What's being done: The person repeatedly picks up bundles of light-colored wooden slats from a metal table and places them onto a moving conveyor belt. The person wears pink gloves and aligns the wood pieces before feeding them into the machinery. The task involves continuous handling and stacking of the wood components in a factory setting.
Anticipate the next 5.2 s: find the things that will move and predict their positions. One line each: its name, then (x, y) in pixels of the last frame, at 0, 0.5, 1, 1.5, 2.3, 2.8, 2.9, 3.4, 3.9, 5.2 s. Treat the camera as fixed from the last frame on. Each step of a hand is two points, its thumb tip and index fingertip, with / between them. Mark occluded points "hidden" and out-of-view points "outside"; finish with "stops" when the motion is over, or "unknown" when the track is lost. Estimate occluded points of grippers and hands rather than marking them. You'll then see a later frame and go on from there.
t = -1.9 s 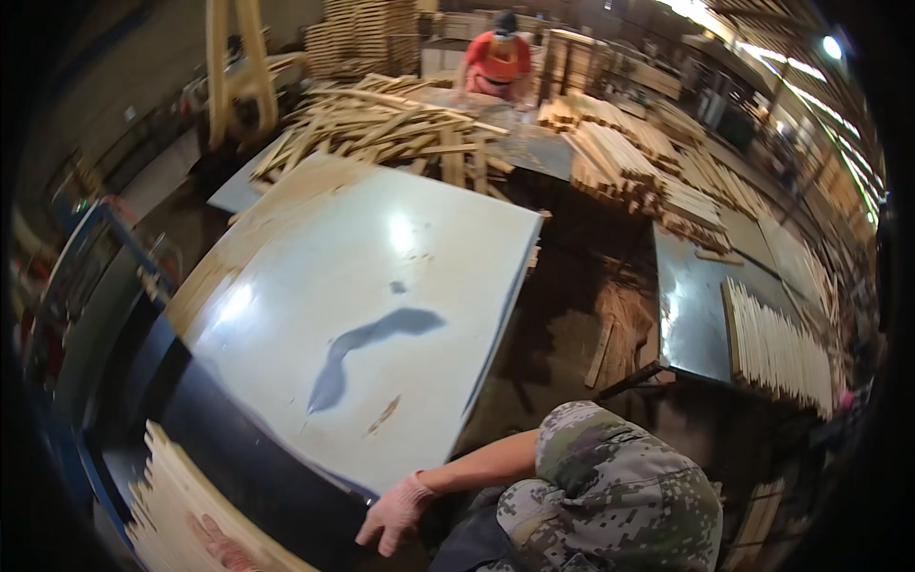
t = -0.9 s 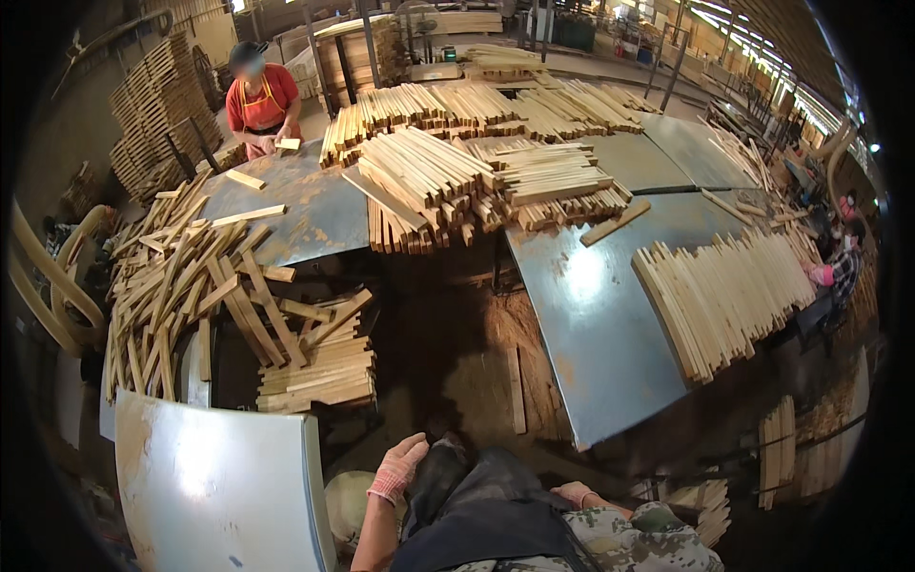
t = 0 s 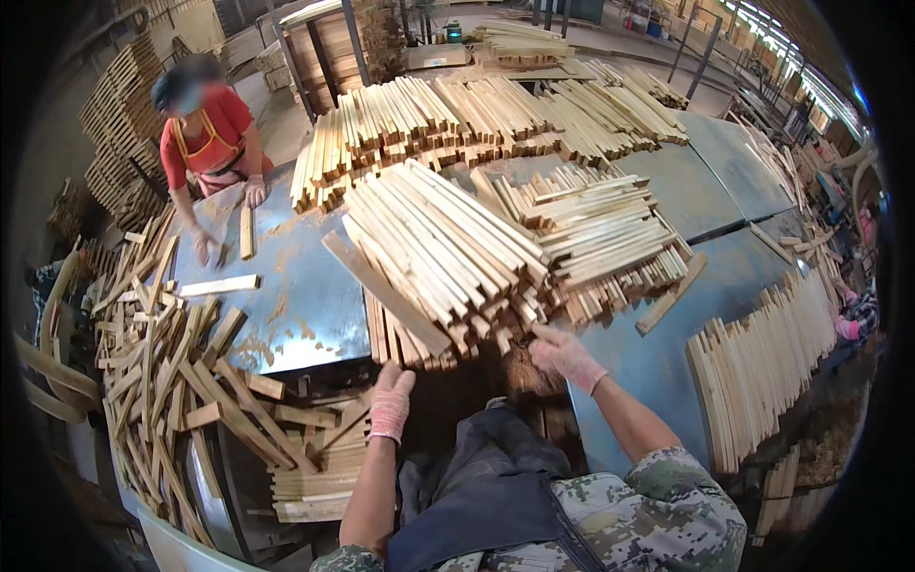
bundle of light wooden slats: (440, 243) (445, 234) (439, 242) (434, 242) (419, 262) (322, 486) (329, 558) outside outside outside
left hand: (412, 374)/(397, 363) (396, 316)/(383, 311) (397, 309)/(379, 307) (404, 291)/(391, 302) (403, 321)/(393, 332) (352, 542)/(348, 543) outside outside outside unknown
right hand: (536, 346)/(533, 332) (496, 201)/(500, 192) (480, 221)/(484, 220) (484, 228)/(485, 221) (477, 217)/(468, 221) (338, 383)/(324, 381) (318, 457)/(304, 454) outside outside outside

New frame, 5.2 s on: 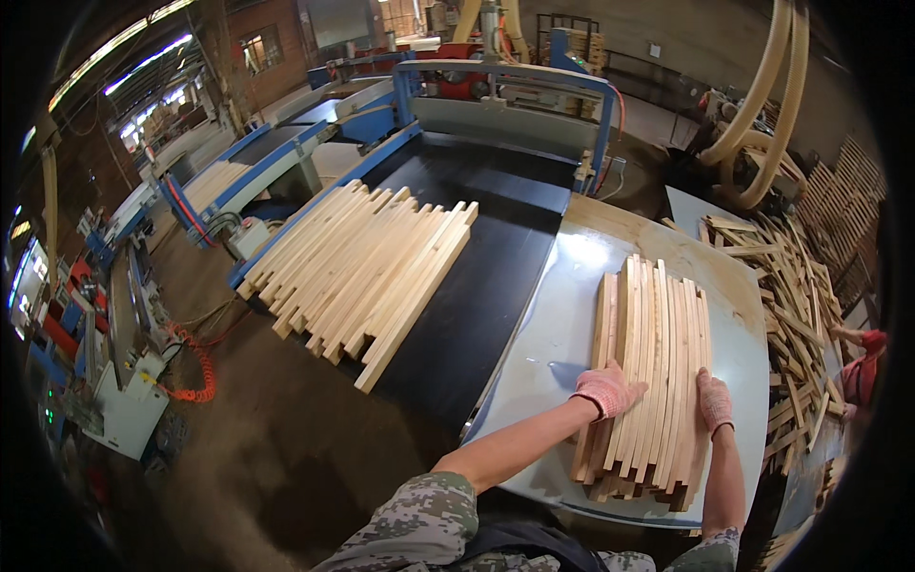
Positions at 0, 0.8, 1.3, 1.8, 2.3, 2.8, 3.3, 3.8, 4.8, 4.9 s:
bundle of light wooden slats: (653, 372) (595, 360) (524, 365) (482, 333) (468, 323) (469, 321) (525, 188) stops
single wooden slat: hidden hidden hidden (513, 352) (513, 358) (563, 371) (600, 354) (601, 357) hidden hidden
left hand: (642, 384)/(608, 363) (573, 364)/(559, 325) (470, 356)/(453, 344) (421, 324)/(421, 296) (419, 335)/(422, 304) (421, 335)/(423, 305) (297, 259)/(272, 239) (262, 245)/(243, 227) (339, 461)/(337, 460) (341, 462)/(339, 462)
right hand: (700, 379)/(707, 387) (644, 355)/(655, 373) (535, 357)/(557, 381) (502, 331)/(518, 344) (510, 336)/(521, 349) (561, 363)/(585, 343) (599, 376)/(627, 348) (598, 376)/(628, 351) (586, 370)/(617, 345) (585, 368)/(616, 344)

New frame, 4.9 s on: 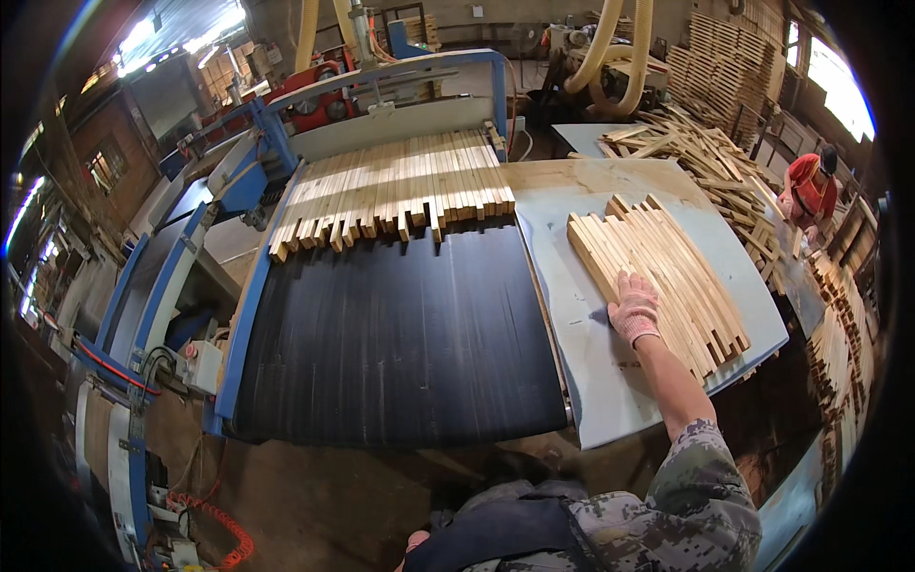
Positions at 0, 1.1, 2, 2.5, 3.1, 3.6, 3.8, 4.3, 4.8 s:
left hand: (430, 526)/(426, 527) (444, 506)/(444, 504) (445, 495)/(447, 490) (442, 496)/(444, 491) (452, 505)/(450, 501) (449, 505)/(448, 503) (449, 506)/(448, 505) (432, 506)/(432, 507) (378, 450)/(380, 434)

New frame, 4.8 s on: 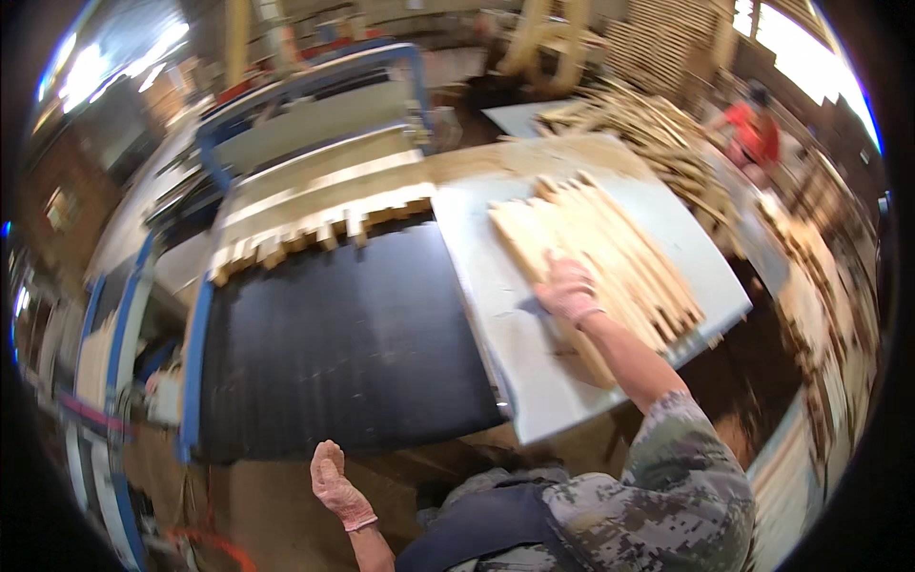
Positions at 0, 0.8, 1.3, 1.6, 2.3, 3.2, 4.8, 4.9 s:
bundle of light wooden slats: (598, 269) (595, 281) (591, 276) (579, 280) (382, 331) (250, 346) hidden hidden
left hand: (323, 460)/(323, 445) (555, 378)/(532, 345) (558, 372)/(534, 336) (566, 353)/(530, 324) (345, 394)/(317, 362) (241, 387)/(224, 377) (617, 414)/(610, 417) (640, 405)/(635, 407)
right hand: (541, 288)/(553, 253) (654, 236)/(650, 246) (641, 237)/(647, 251) (637, 256)/(646, 267) (457, 319)/(473, 331) (310, 405)/(309, 397) (611, 558)/(616, 558) (642, 546)/(635, 547)

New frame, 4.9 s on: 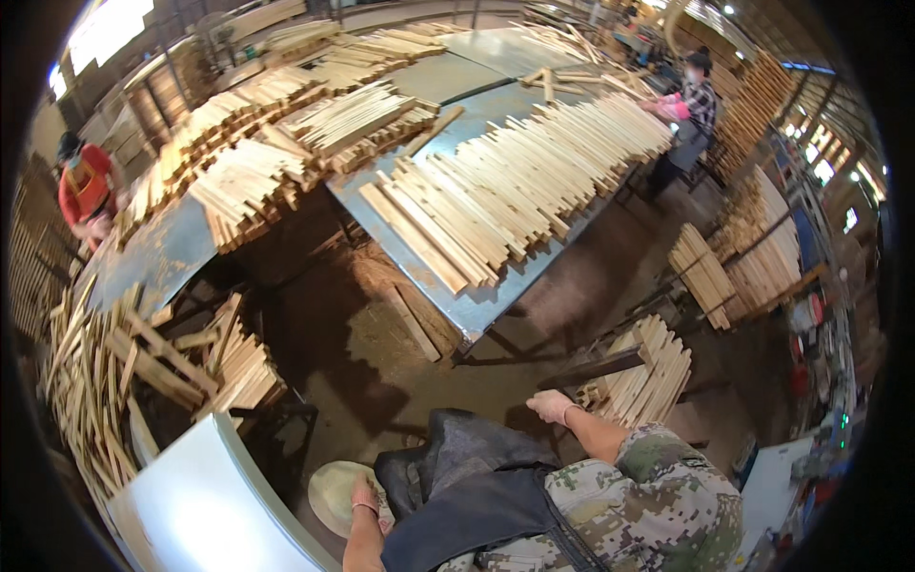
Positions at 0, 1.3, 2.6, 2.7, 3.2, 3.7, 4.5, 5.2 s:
bundle of knotty wooden slats: (446, 217) (452, 209) (404, 254) (387, 267) (280, 459) outside hidden hidden
left hand: (364, 470)/(368, 477) (388, 273)/(388, 282) (384, 322)/(379, 323) (377, 337)/(371, 337) (335, 518)/(321, 504) outside unknown
right hand: (532, 409)/(532, 411) (535, 253)/(538, 253) (475, 252)/(466, 255) (466, 253)/(457, 257) (335, 331)/(318, 330) (283, 553)/(273, 545) outside unknown

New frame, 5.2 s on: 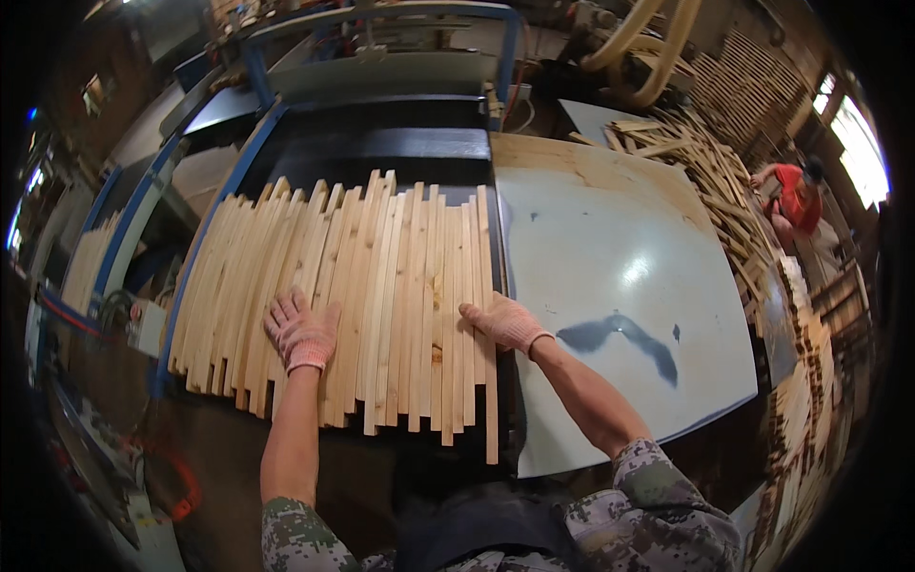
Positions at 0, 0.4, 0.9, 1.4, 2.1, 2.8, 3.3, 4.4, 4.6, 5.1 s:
bundle of knotty wooden slats: (400, 307) (442, 310) (627, 398) hidden hidden hidden hidden hidden hidden (765, 342)
bundle of pale wooden slats: (790, 419) (790, 419) (790, 419) (790, 419) (790, 419) (790, 419) (788, 416) (788, 413) (789, 411) (784, 354)
left hand: (333, 305)/(290, 288) (326, 298)/(299, 286) (535, 341)/(538, 325) (635, 459)/(625, 452) (698, 425)/(694, 423) (763, 392)/(757, 394) (775, 398)/(771, 385) (785, 406)/(778, 396) (787, 404)/(778, 392) (782, 371)/(768, 352)
right hand: (465, 306)/(483, 314) (474, 343)/(486, 314) (582, 461)/(565, 453) (622, 537)/(609, 541) (657, 527)/(654, 528) (789, 448)/(787, 451) (787, 452)/(791, 450) (789, 436)/(781, 450) (789, 434)/(782, 448) (797, 363)/(792, 370)

